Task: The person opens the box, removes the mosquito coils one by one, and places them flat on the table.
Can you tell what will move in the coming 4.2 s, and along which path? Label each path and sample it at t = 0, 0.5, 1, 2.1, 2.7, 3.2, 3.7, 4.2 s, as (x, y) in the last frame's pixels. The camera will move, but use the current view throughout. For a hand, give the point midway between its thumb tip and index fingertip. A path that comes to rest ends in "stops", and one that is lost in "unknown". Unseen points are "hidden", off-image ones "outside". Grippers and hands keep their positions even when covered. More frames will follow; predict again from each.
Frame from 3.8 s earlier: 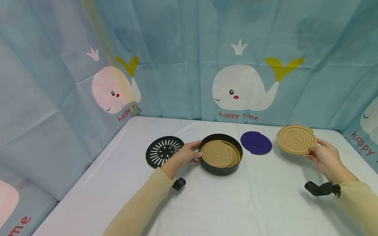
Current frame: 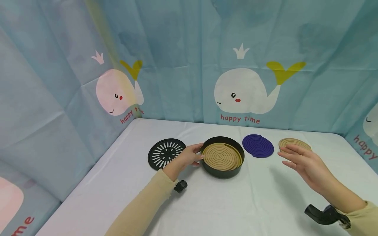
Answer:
right hand: (285, 150) (264, 153) (251, 155) (232, 147) (229, 147) (230, 145) (230, 141) (225, 142)

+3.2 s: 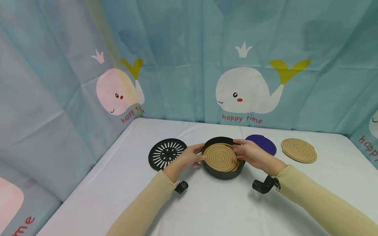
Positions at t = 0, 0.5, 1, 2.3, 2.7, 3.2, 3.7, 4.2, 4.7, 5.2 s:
tan mosquito coil: (220, 158) (220, 157) (221, 156) (232, 151) (242, 153) (255, 156) (264, 159) (270, 165) (268, 173) (265, 177)
right hand: (231, 146) (231, 141) (226, 142) (239, 141) (249, 143) (262, 145) (271, 149) (275, 154) (275, 163) (270, 167)

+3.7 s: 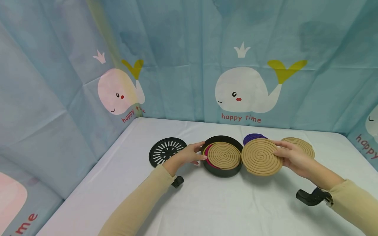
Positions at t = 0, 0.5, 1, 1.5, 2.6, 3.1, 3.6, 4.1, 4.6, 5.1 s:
tan mosquito coil: (262, 157) (268, 163) (266, 171) (263, 175) (262, 179) stops
right hand: (269, 147) (273, 152) (273, 161) (268, 165) (275, 163) (272, 155) (259, 146) (245, 142) (237, 141) (232, 140)

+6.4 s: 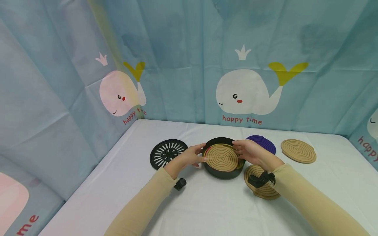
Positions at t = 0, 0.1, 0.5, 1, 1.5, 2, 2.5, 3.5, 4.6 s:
tan mosquito coil: (222, 159) (222, 159) (222, 159) (222, 158) (220, 157) (220, 155) (220, 156) (220, 155) (245, 147)
right hand: (231, 143) (231, 143) (232, 142) (232, 142) (233, 140) (228, 142) (227, 141) (223, 152) (253, 143)

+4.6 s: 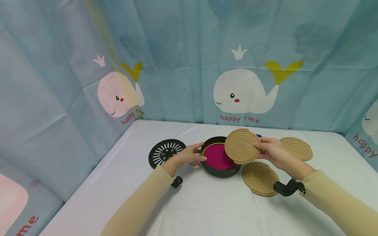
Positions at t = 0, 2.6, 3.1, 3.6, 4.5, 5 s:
tan mosquito coil: (243, 146) hidden hidden (303, 176) stops

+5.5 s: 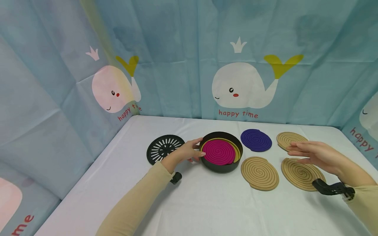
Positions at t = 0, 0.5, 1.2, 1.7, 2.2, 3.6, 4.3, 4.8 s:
right hand: (293, 146) (277, 142) (253, 137) (238, 138) (230, 141) (229, 138) (227, 136) (222, 142)

